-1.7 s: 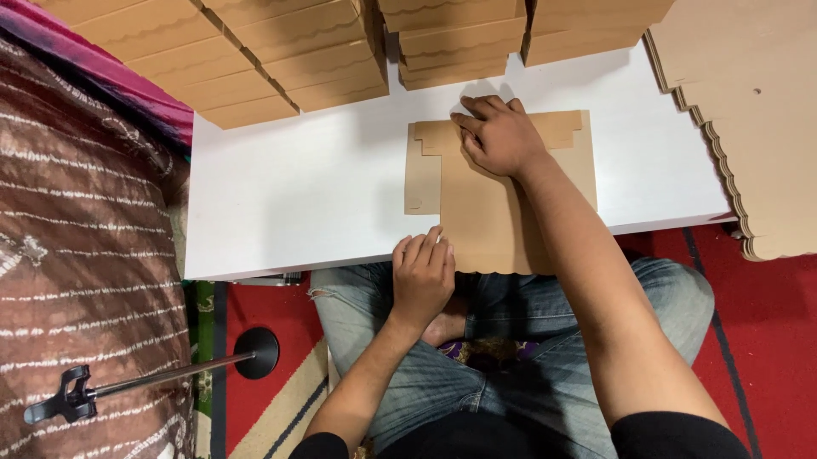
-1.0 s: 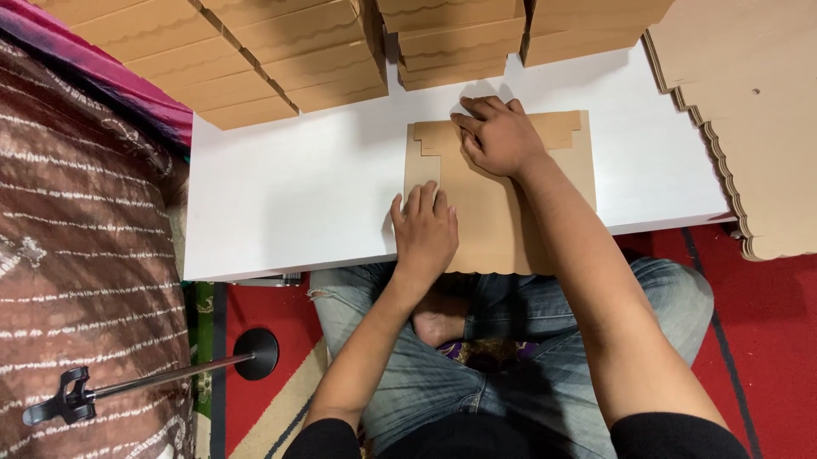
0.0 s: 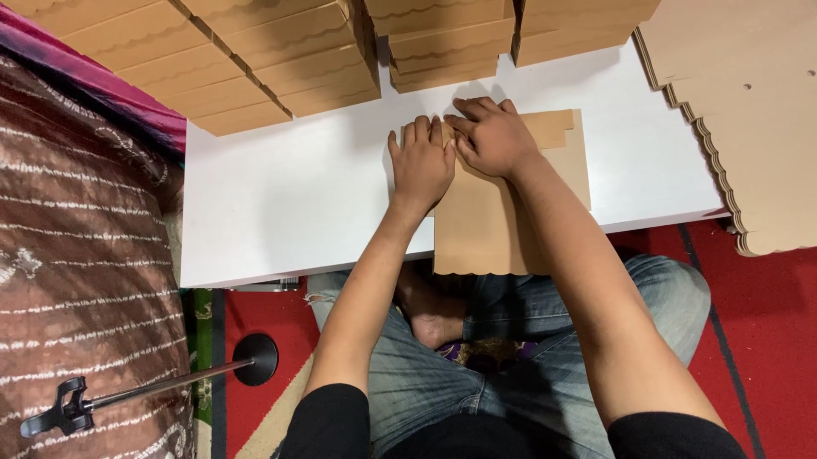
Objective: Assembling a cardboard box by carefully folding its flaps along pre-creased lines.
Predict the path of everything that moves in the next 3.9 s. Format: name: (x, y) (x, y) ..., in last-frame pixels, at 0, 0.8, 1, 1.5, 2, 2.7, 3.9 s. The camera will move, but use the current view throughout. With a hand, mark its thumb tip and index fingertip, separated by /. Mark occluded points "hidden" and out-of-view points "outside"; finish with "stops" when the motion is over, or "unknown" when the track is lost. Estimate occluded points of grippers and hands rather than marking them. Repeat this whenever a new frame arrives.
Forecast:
left hand: (451, 142)/(435, 122) (445, 203)/(435, 185) (442, 221)/(436, 202) (434, 237)/(436, 214) (437, 227)/(438, 194) (439, 170)/(436, 136) (440, 165)/(435, 127)

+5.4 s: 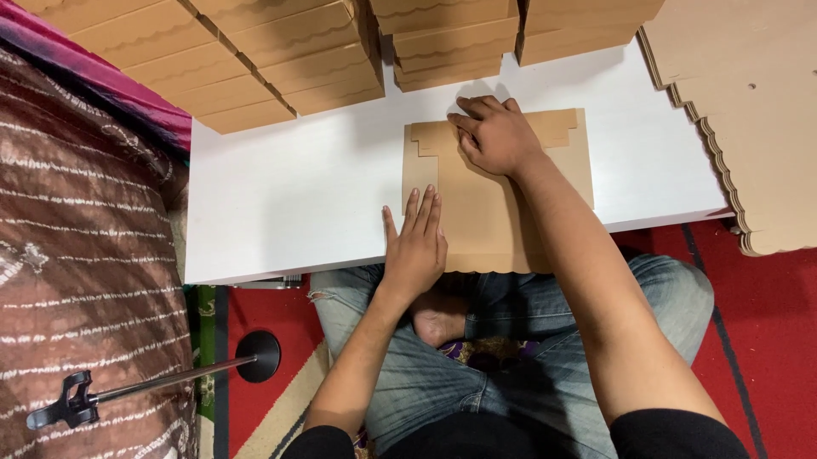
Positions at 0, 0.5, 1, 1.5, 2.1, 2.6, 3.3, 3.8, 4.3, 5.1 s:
left hand: (439, 231)/(439, 195) (437, 245)/(442, 208) (434, 250)/(442, 222) (433, 249)/(443, 234) (435, 252)/(443, 233) (428, 250)/(443, 238) (435, 247)/(441, 240) (434, 248)/(442, 240) (443, 250)/(443, 238) (471, 279)/(443, 230)
right hand: (463, 136)/(453, 122) (463, 135)/(453, 122) (462, 134)/(453, 121) (450, 147)/(451, 121) (440, 174)/(439, 141) (438, 190)/(432, 149) (426, 181)/(443, 147) (426, 159)/(438, 140) (429, 152)/(440, 140) (432, 152)/(438, 140)

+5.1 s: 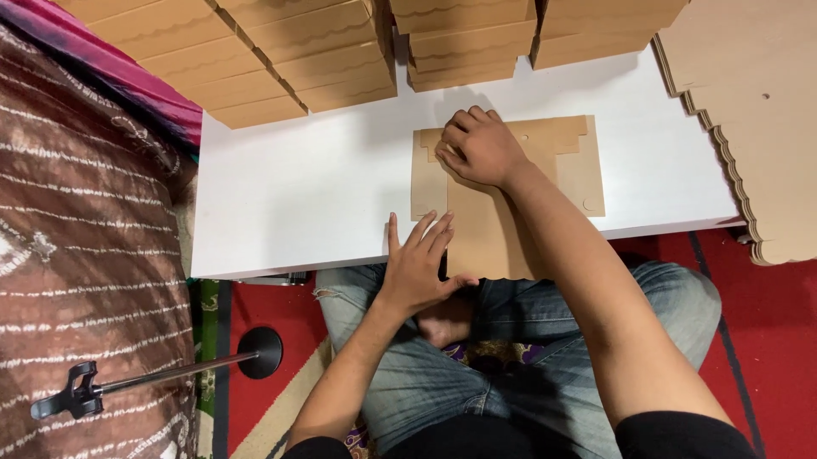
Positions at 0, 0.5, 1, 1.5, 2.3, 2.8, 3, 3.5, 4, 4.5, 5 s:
left hand: (480, 281)/(452, 232) (478, 223)/(452, 230) (466, 195)/(454, 206) (468, 196)/(453, 209) (464, 205)/(453, 218) (464, 235)/(452, 249) (465, 247)/(453, 261) (462, 261)/(451, 274) (467, 254)/(460, 248) (475, 213)/(460, 200) (472, 187)/(459, 183)

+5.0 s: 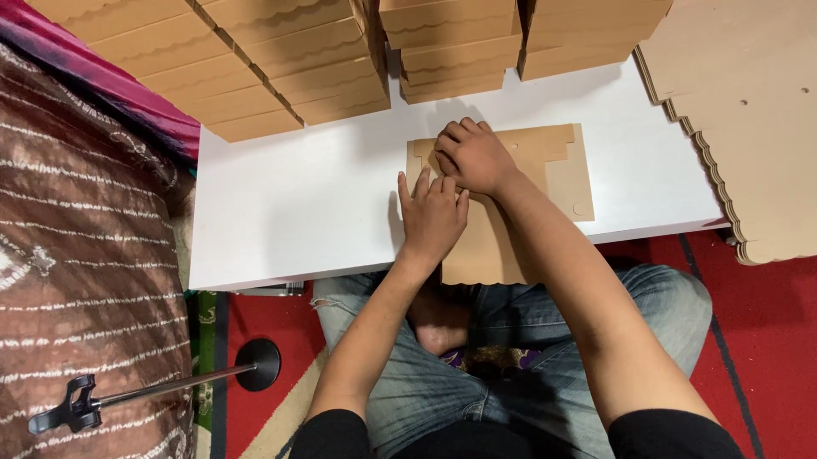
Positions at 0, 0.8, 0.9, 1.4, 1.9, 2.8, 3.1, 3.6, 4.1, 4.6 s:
left hand: (465, 194)/(452, 190) (458, 197)/(454, 188) (464, 203)/(453, 191) (471, 227)/(454, 201) (471, 252)/(452, 220) (465, 275)/(449, 242) (464, 257)/(451, 231) (449, 197)/(446, 177) (443, 170)/(439, 153) (443, 168)/(438, 143)
right hand: (440, 155)/(445, 151) (442, 154)/(444, 148) (443, 155)/(444, 148) (442, 154)/(443, 147) (441, 152)/(445, 146) (442, 152)/(444, 146) (442, 153)/(443, 147) (444, 155)/(444, 148) (447, 150)/(446, 145) (467, 155)/(466, 146)

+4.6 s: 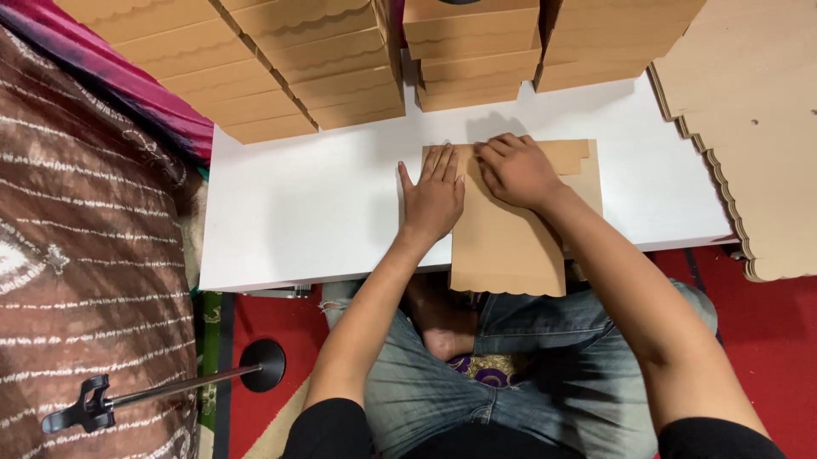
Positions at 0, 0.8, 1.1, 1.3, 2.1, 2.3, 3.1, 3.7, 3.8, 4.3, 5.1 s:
flat brown cardboard box blank: (509, 214) (486, 205) (483, 202) (482, 202) (483, 202) (483, 204) (481, 201) (471, 192) stops
left hand: (459, 179)/(454, 153) (506, 143)/(509, 135) (506, 130)/(511, 133) (494, 136)/(513, 132) (515, 140)/(520, 129) (516, 140)/(520, 132) (514, 143)/(519, 133) (513, 145)/(503, 125) (515, 145)/(503, 125) (510, 141)/(503, 125) (502, 134)/(503, 126)
right hand: (483, 166)/(481, 157) (521, 166)/(521, 143) (508, 169)/(517, 144) (502, 171)/(511, 145) (507, 171)/(510, 158) (507, 177)/(510, 160) (519, 247)/(520, 223) (502, 228)/(506, 207) (502, 229)/(506, 206) (491, 203)/(503, 173) (491, 204)/(502, 173)

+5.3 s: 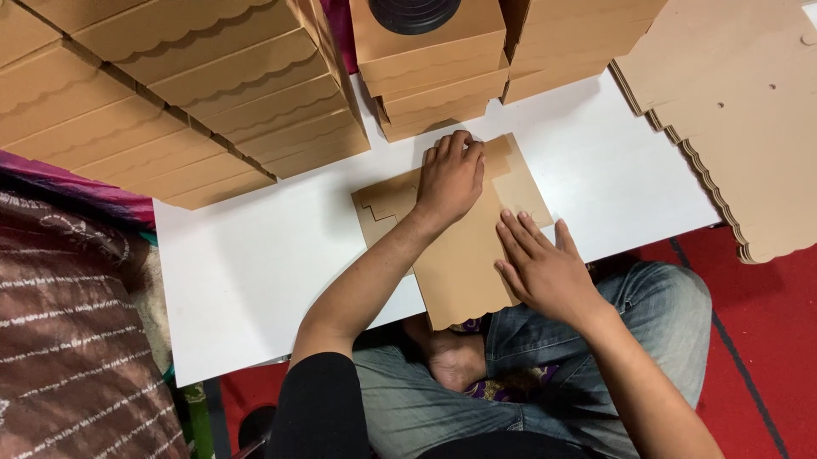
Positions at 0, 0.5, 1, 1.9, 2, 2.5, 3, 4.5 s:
left hand: (479, 162)/(479, 154) (482, 163)/(478, 154) (483, 163)/(479, 152) (483, 171)/(471, 146) (487, 172)/(471, 145) (486, 173)/(471, 143) (467, 163)/(472, 144) (462, 166)/(470, 146)
right hand: (496, 263)/(496, 224) (529, 308)/(515, 264) (529, 295)/(513, 285) (534, 292)/(522, 280) (525, 295)/(520, 282) (510, 267)/(504, 253) (489, 226)/(483, 195) (498, 288)/(503, 243)

